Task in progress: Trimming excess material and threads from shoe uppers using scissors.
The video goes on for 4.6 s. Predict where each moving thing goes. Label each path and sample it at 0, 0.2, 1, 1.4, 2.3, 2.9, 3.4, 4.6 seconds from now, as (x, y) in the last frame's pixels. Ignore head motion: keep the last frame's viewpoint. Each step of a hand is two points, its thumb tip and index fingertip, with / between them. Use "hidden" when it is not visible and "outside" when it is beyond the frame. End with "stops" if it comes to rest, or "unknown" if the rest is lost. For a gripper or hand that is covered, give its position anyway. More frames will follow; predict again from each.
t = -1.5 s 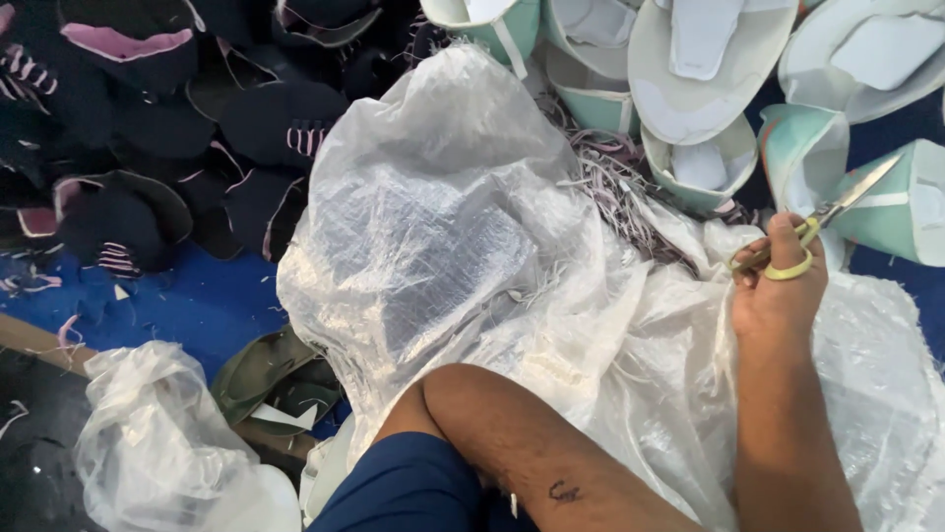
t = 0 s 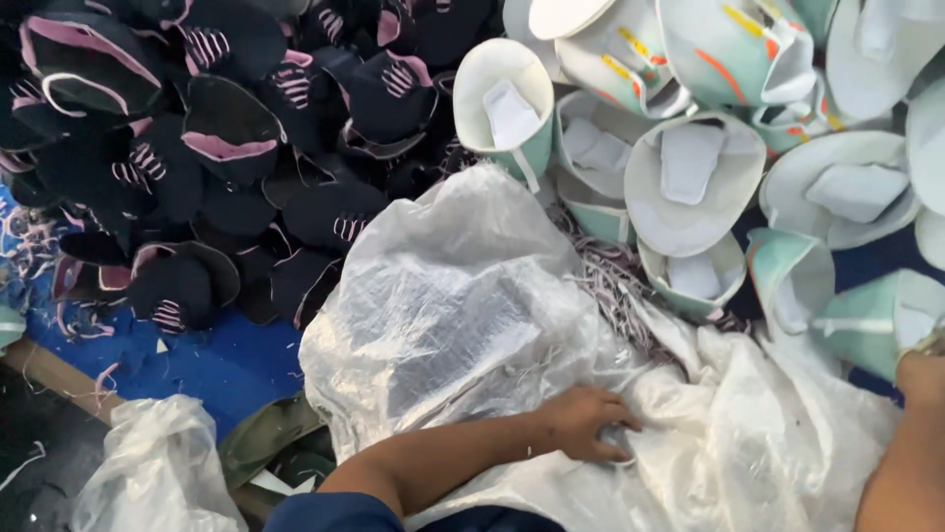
scissors with yellow-green handles: hidden (931, 297) (800, 334) (703, 362) (661, 339) (724, 330) (812, 332) (831, 347)
white and mint shoe upper with orange stripes: (880, 322) (880, 322) (704, 294) (567, 272) (499, 263) (589, 245) (657, 272) (758, 312)
left hand: (625, 463)/(636, 431) (622, 456)/(633, 425) (649, 366)/(664, 365) (637, 328)/(661, 325) (625, 302)/(648, 296) (586, 282)/(574, 234) (550, 257)/(556, 219) (640, 343)/(636, 311)

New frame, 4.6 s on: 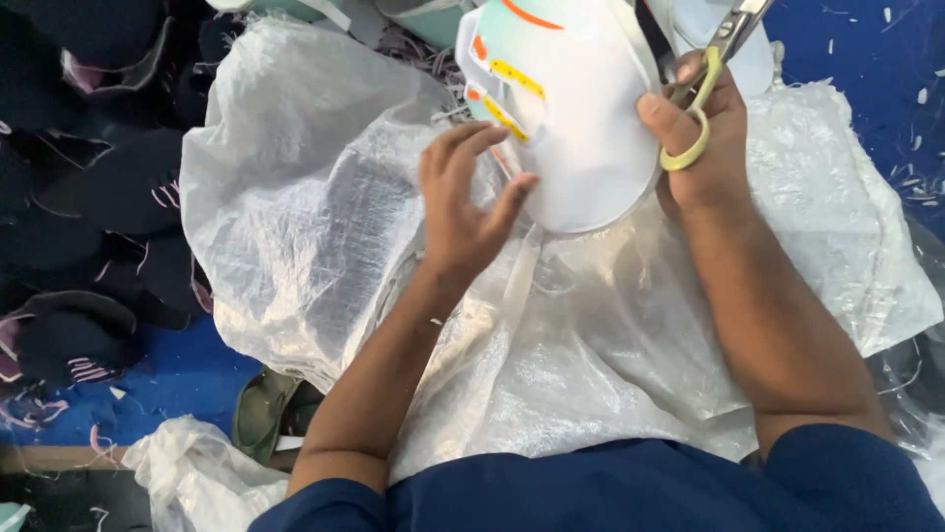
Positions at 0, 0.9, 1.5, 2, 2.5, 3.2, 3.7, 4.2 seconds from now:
scissors with yellow-green handles: (722, 47) (761, 48) (709, 54) (741, 38) (742, 31) (590, 119) (681, 62) outside
white and mint shoe upper with orange stripes: (569, 103) (581, 92) (499, 78) (543, 91) (563, 92) (486, 116) (441, 112) (524, 255)
left hand: (516, 165)/(491, 130) (478, 166)/(513, 157) (493, 155)/(484, 110) (500, 158)/(486, 127) (446, 147)/(483, 128) (410, 143)/(474, 106) (331, 144)/(404, 94) (470, 168)/(485, 165)
right hand: (644, 108)/(679, 81) (671, 99)/(711, 73) (623, 128)/(656, 94) (647, 118)/(686, 92) (644, 111)/(684, 79) (548, 205)/(552, 167) (612, 119)/(632, 79) (779, 12)/outside

